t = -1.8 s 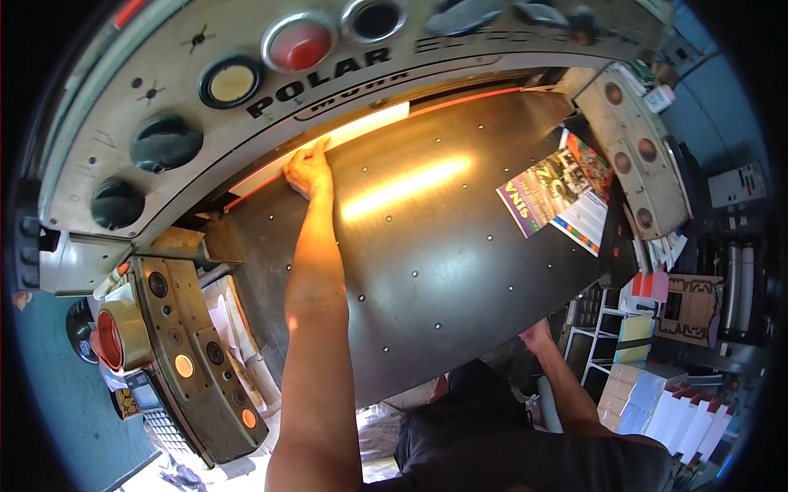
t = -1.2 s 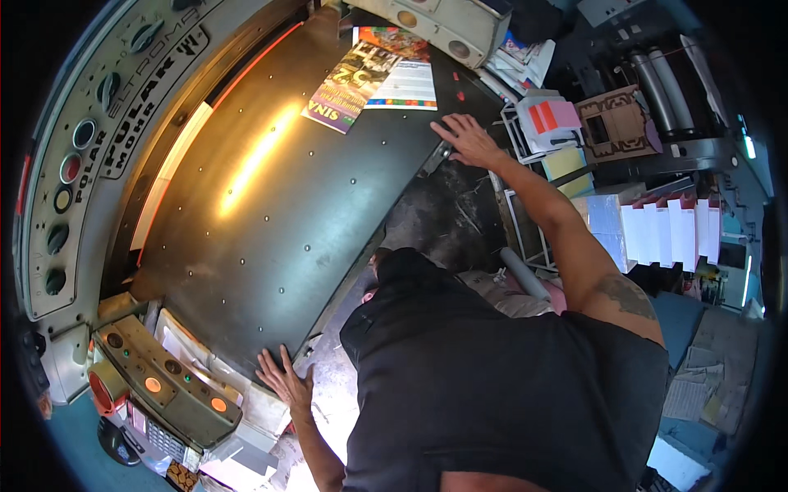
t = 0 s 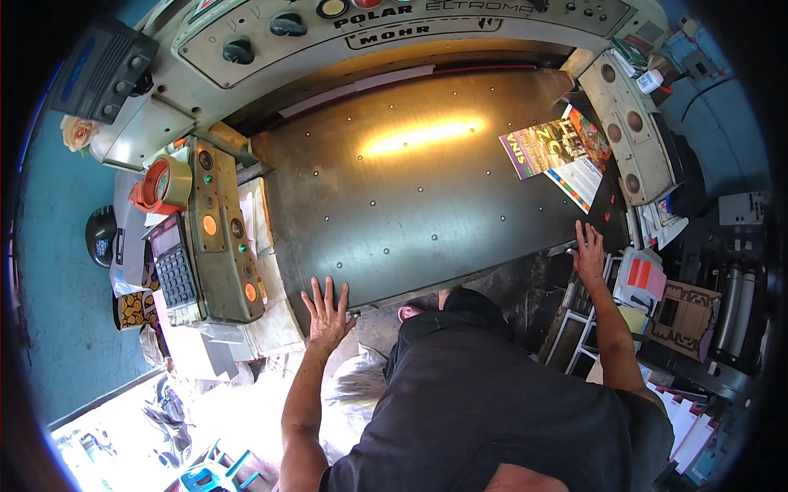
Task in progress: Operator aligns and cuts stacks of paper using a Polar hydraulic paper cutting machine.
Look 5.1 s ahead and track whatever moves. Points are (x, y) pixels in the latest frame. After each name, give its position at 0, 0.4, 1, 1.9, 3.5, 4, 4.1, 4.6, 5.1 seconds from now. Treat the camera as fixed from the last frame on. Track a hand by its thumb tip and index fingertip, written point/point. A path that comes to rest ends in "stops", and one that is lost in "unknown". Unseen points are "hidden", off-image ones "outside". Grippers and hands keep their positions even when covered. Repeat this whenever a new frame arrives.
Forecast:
bunch of paper trimmings: (361, 89) (361, 89) (361, 89) (365, 95) (496, 484) hidden hidden hidden hidden
left hand: (355, 323)/(344, 284) (355, 321)/(345, 282) (344, 235)/(327, 192) (314, 139)/(316, 128) outside (344, 351)/(347, 350) (330, 364)/(334, 362) (360, 321)/(365, 310) (339, 231)/(335, 214)
right hand: (578, 252)/(579, 220) (577, 251)/(579, 218) (503, 182)/(492, 155) (407, 107)/(403, 89) (475, 458)/(475, 461) (490, 458)/(487, 471) (504, 424)/(514, 434) (507, 243)/(524, 224) (479, 218)/(496, 190)

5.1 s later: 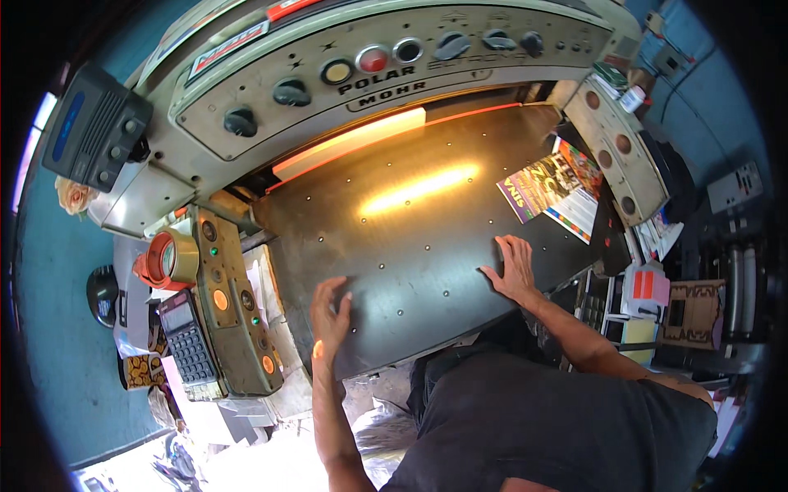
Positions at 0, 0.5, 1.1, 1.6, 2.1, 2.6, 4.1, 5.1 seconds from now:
pink paper stack: (311, 156) (311, 156) (332, 205) (354, 252) (389, 343) (443, 380) (691, 348) (654, 286)
pink paper stack: (388, 125) (388, 125) (413, 163) (437, 201) (451, 221) stops
left hand: (351, 297)/(345, 280) (291, 173)/(275, 177) (283, 183)/(274, 189) (325, 267)/(324, 274) (368, 367)/(364, 364) (405, 392)/(402, 373) (696, 326)/(687, 319) (652, 286)/(643, 287)
right hand: (486, 268)/(500, 238) (456, 186)/(469, 164) (412, 116)/(423, 110) (465, 199)/(469, 186) (490, 295)/(500, 295) (464, 367)/(456, 352) (695, 372)/(689, 369) (668, 291)/(662, 292)

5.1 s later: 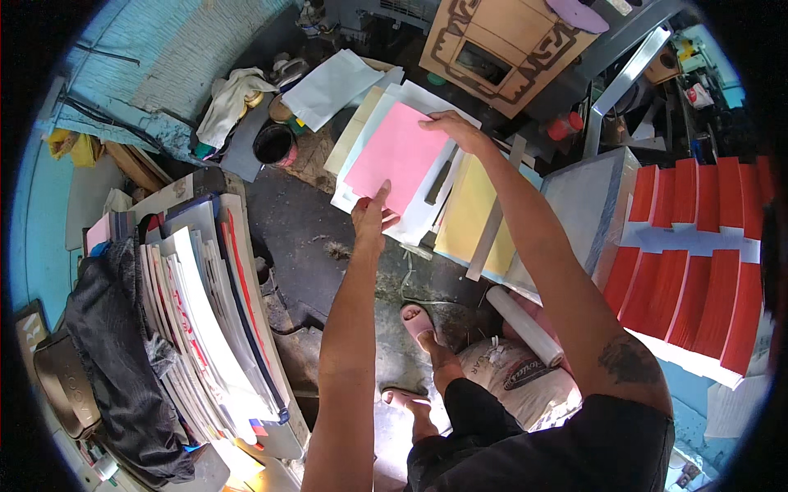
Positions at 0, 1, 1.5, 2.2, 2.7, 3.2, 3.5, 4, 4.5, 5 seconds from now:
pink paper stack: outside outside outside outside (398, 451) (407, 169) (403, 143) (410, 147) (402, 132) (402, 132)
left hand: (388, 183)/(386, 196) outside outside outside (375, 478)/(374, 454) (394, 212)/(386, 210) (396, 169)/(388, 178) (395, 210)/(367, 211) (371, 472)/(356, 465) outside
right hand: (419, 125)/(421, 125) (322, 491)/(306, 483) outside/(256, 488) outside (412, 462)/(396, 445) (425, 125)/(424, 118) (421, 107)/(429, 101) (425, 109)/(432, 99) (350, 419)/(340, 410) outside

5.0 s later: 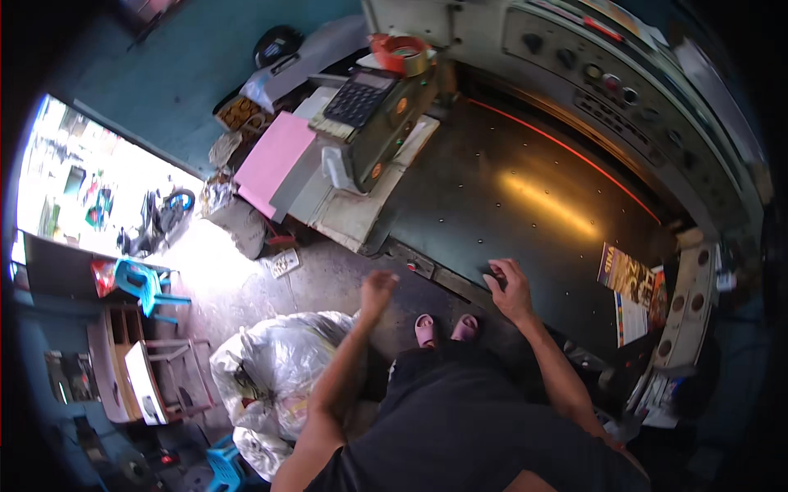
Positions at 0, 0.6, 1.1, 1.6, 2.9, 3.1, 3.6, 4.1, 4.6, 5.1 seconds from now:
large pink paper stack: (273, 159) (273, 159) (272, 157) (291, 167) (288, 272) (334, 291) (492, 222) (503, 163) (497, 113) (502, 113)
left hand: (396, 276)/(392, 273) (238, 185)/(236, 193) (246, 175)/(244, 176) (259, 217)/(270, 225) (274, 291)/(286, 281) (304, 304)/(320, 294) (466, 209)/(470, 211) (474, 165)/(458, 158) (488, 126)/(480, 136) (488, 132)/(482, 132)
right hand: (489, 279)/(494, 266) (324, 259)/(332, 252) (330, 127)/(355, 130) (340, 144)/(354, 147) (345, 267)/(349, 268) (391, 294)/(394, 289) (517, 270)/(520, 265) (512, 214)/(519, 214) (510, 138)/(514, 141) (509, 135)/(516, 140)

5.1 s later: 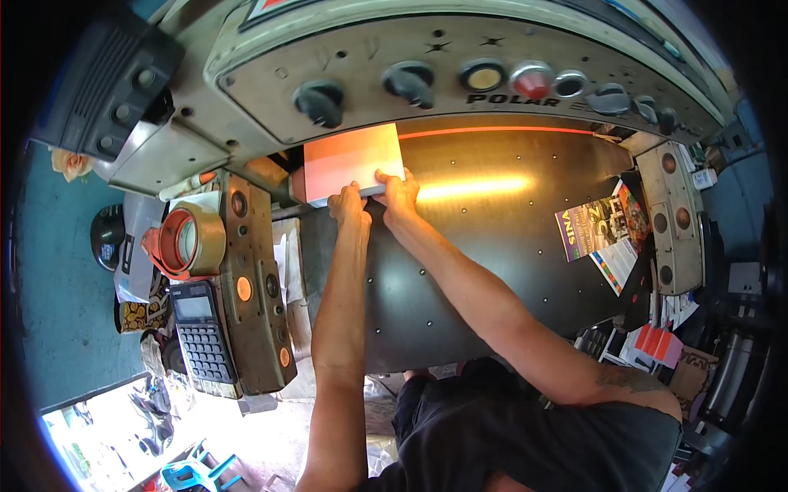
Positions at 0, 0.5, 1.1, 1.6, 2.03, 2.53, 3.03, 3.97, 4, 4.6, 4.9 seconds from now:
large pink paper stack: (353, 157) (382, 154) stops
left hand: (354, 181)/(348, 182) (381, 174)/(375, 175) (403, 190)/(383, 196) stops
right hand: (379, 170)/(390, 165) (408, 166)/(419, 163) (513, 355)/(519, 356) (536, 337)/(555, 325) (534, 331)/(551, 320) (545, 322)/(551, 314) (560, 318)/(545, 317) (553, 334)/(559, 325) (546, 333)/(553, 324) (548, 319)/(549, 313) (550, 325)/(545, 318)

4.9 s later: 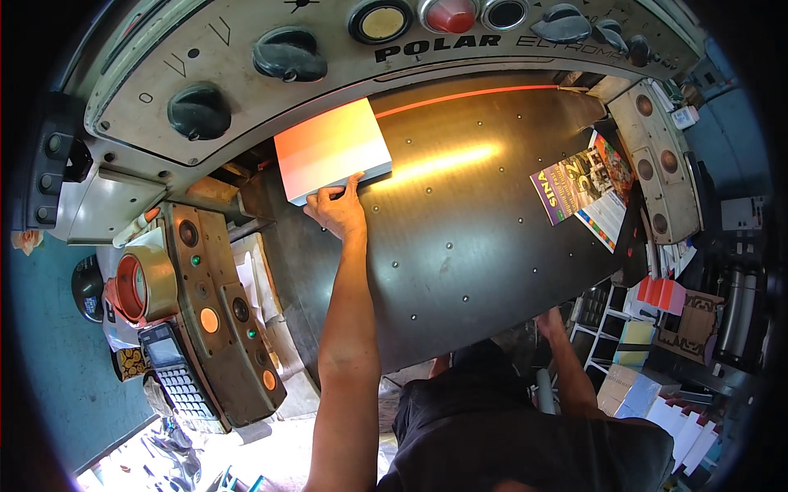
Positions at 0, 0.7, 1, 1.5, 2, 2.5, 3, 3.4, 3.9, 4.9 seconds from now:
large pink paper stack: (332, 149) (332, 152) (336, 156) (336, 156) (336, 156) (336, 156) (336, 156) (333, 161) (352, 244) (381, 340)
left hand: (360, 176)/(343, 193) (355, 184)/(340, 191) (386, 369)/(370, 336) (375, 381)/(364, 343) (378, 382)/(369, 345) (377, 380)/(368, 341) (383, 376)/(369, 338) (384, 375)/(368, 341) (386, 360)/(367, 335) (366, 349)/(322, 321)
right hand: (546, 293)/(539, 287) (579, 308)/(595, 289) (601, 289)/(619, 259) (597, 291)/(613, 255) (599, 291)/(613, 255) (598, 288)/(613, 253) (459, 210)/(479, 192) (359, 161)/(377, 158) (360, 267)/(365, 264) (421, 314)/(419, 263)

